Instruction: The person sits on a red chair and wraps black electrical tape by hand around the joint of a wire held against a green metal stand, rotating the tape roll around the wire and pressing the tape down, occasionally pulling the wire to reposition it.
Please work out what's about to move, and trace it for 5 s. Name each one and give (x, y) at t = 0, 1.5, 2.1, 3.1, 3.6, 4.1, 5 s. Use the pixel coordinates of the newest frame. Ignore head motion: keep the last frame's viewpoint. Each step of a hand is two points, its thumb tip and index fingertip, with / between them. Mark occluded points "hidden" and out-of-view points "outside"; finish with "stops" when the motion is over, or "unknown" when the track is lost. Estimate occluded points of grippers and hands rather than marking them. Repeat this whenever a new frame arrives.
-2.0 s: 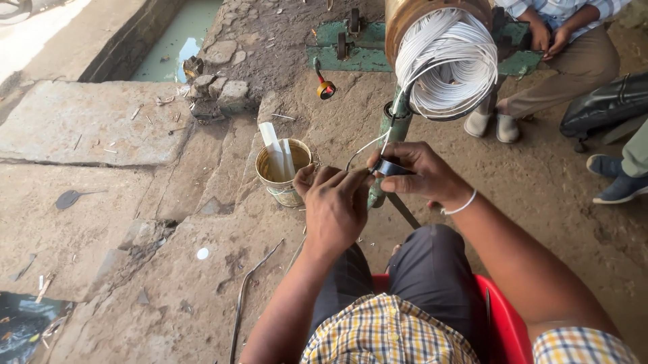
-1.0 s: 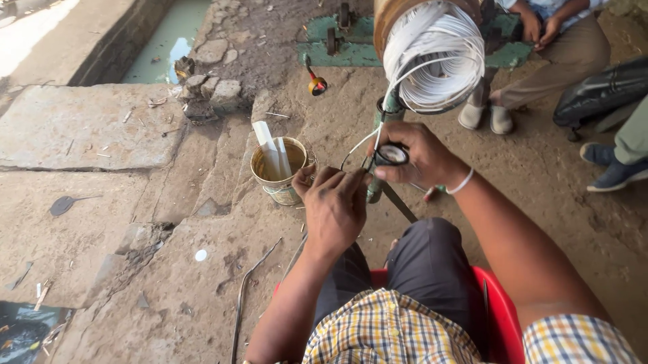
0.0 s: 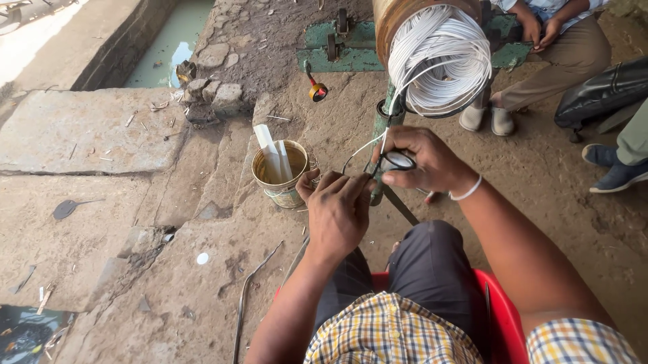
black electrical tape roll: (398, 161) (381, 150) (364, 148) (396, 153) (378, 263) hidden hidden
grey cable with spliced wires: (369, 168) (358, 165) (358, 167) (360, 173) (362, 160) (359, 158) (347, 190)
left hand: (368, 187)/(369, 179) (368, 187)/(368, 178) (373, 189)/(376, 178) (394, 114)/(389, 127) (391, 174)/(374, 127) (381, 162)/(365, 178) (352, 226)/(333, 192)
right hand: (387, 179)/(381, 162) (373, 160)/(360, 151) (386, 148)/(369, 152) (368, 169)/(388, 146) (371, 275)/(368, 254) (361, 275)/(354, 267) (352, 263)/(355, 241)

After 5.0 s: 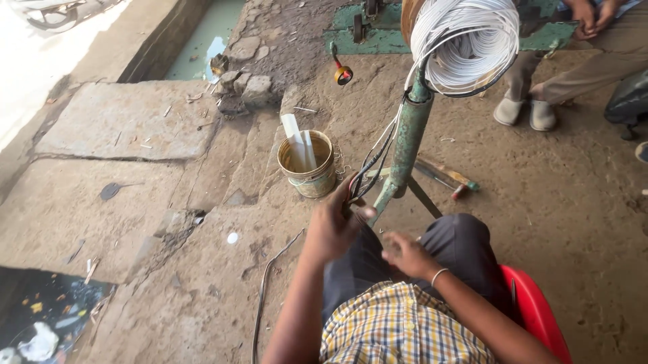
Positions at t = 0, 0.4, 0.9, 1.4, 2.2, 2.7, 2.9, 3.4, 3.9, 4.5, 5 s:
grey cable with spliced wires: (369, 174) (380, 171) (391, 186) (393, 167) (389, 160) (394, 158) (393, 157) (395, 159) (384, 171) (370, 176) (375, 169)
left hand: (372, 210)/(355, 176) (377, 204)/(363, 179) (397, 209)/(393, 205) (409, 206)/(406, 197) (411, 193)/(402, 172) (405, 183)/(401, 184) (406, 184)/(397, 181) (394, 176)/(401, 196) (392, 204)/(391, 185) (367, 198)/(369, 181) (362, 190)/(365, 212)
right hand: (372, 250)/(376, 229) (404, 140)/(389, 121) (406, 129)/(391, 142) (398, 124)/(389, 144) (400, 119)/(395, 148) (423, 103)/(401, 133) (426, 109)/(391, 128) (421, 135)/(383, 131) (407, 131)/(388, 140) (373, 192)/(381, 142) (374, 183)/(380, 173)

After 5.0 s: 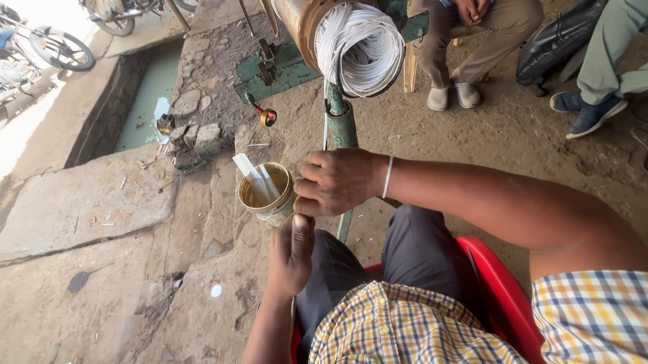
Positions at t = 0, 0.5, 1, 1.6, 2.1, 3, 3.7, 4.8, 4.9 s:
black electrical tape roll: hidden hidden hidden hidden hidden hidden (357, 231) (354, 262) (355, 261)
grey cable with spliced wires: (316, 190) (316, 184) (315, 196) (318, 190) (332, 192) (310, 191) (296, 213) stops
left hand: (302, 214)/(313, 233) (309, 209)/(299, 214) (305, 227)/(304, 210) (316, 202)/(321, 217) (336, 204)/(338, 209) (324, 206)/(322, 215) (311, 255)/(281, 230) (347, 276)/(344, 254) (345, 271)/(342, 257)
right hand: (310, 205)/(311, 195) (317, 192)/(328, 189) (316, 196)/(321, 186) (335, 188)/(326, 159) (346, 125)/(336, 140) (349, 246)/(342, 237) (348, 225)/(349, 220) (354, 251)/(347, 244) (355, 252)/(349, 244)

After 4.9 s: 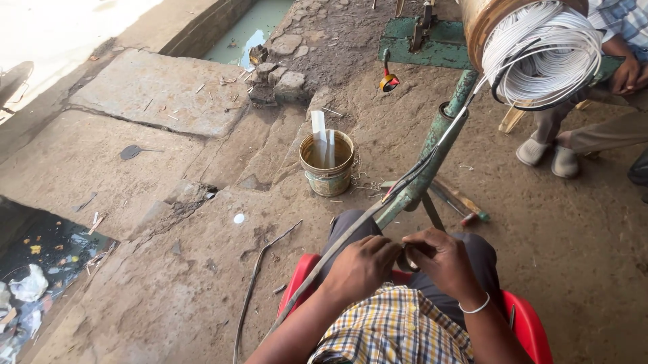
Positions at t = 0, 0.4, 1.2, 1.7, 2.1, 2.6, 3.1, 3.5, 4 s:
black electrical tape roll: (407, 259) (406, 270) (388, 206) (395, 210) (401, 216) (404, 223) (381, 210) (384, 211) (393, 218)
grey cable with spliced wires: (405, 180) (405, 180) (398, 187) (402, 185) (402, 187) (407, 189) (414, 185) (428, 188) (428, 191)
left hand: (395, 262)/(399, 248) (392, 266)/(393, 266) (375, 222)/(371, 189) (371, 230)/(385, 199) (381, 222)/(380, 196) (386, 224)/(384, 223) (377, 231)/(378, 226) (393, 230)/(388, 230) (391, 235)/(391, 232)
right hand: (408, 250)/(406, 240) (407, 294)/(398, 257) (391, 220)/(387, 192) (393, 224)/(388, 194) (399, 225)/(394, 207) (407, 234)/(405, 216) (407, 250)/(409, 199) (391, 202)/(401, 181) (398, 237)/(395, 208)

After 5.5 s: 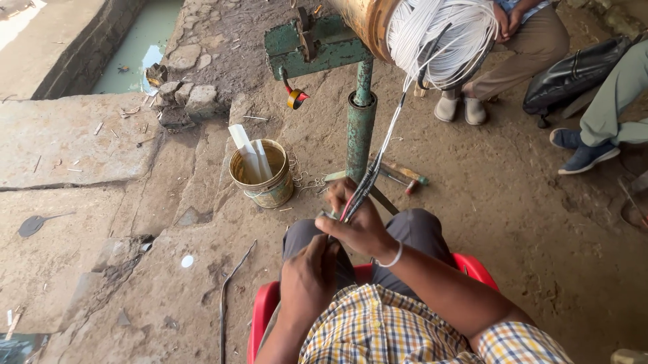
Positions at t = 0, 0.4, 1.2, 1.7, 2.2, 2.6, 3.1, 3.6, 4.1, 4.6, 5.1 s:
black electrical tape roll: (330, 217) (341, 232) (341, 233) (345, 231) (330, 223) (337, 233) (349, 225) (328, 200) (336, 228) (349, 228) (322, 203)
left hand: (333, 247)/(328, 247) (319, 241)/(314, 225) (327, 238)/(324, 230) (324, 238)/(321, 222) (331, 238)/(326, 225) (331, 240)/(330, 228) (333, 234)/(328, 222) (335, 232)/(330, 231) (331, 238)/(327, 233) (326, 232)/(323, 217) (334, 234)/(328, 232)
right hand: (317, 220)/(339, 206) (349, 250)/(331, 215) (356, 245)/(340, 206) (350, 252)/(332, 222) (337, 247)/(326, 222) (355, 245)/(344, 208) (348, 248)/(338, 228) (327, 209)/(332, 182) (344, 248)/(336, 204) (363, 246)/(340, 201) (359, 210)/(405, 183)

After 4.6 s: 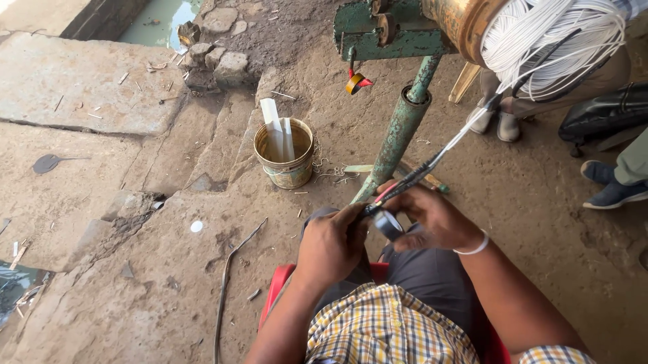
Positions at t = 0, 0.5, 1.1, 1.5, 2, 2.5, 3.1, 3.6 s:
black electrical tape roll: (389, 224) (367, 194) (365, 196) (369, 203) (367, 204) (365, 197) (372, 190) (393, 216)
left hand: (366, 225)/(364, 209) (375, 229)/(367, 225) (373, 232)/(365, 226) (378, 238)/(375, 227) (373, 241)/(375, 226) (368, 231)/(366, 215) (381, 225)/(375, 215) (371, 218)/(373, 197)
right hand: (402, 246)/(384, 195) (410, 209)/(466, 189) (391, 196)/(394, 190) (393, 190)/(406, 187) (398, 195)/(412, 197) (395, 196)/(402, 193) (380, 203)/(386, 161) (405, 230)/(388, 190)

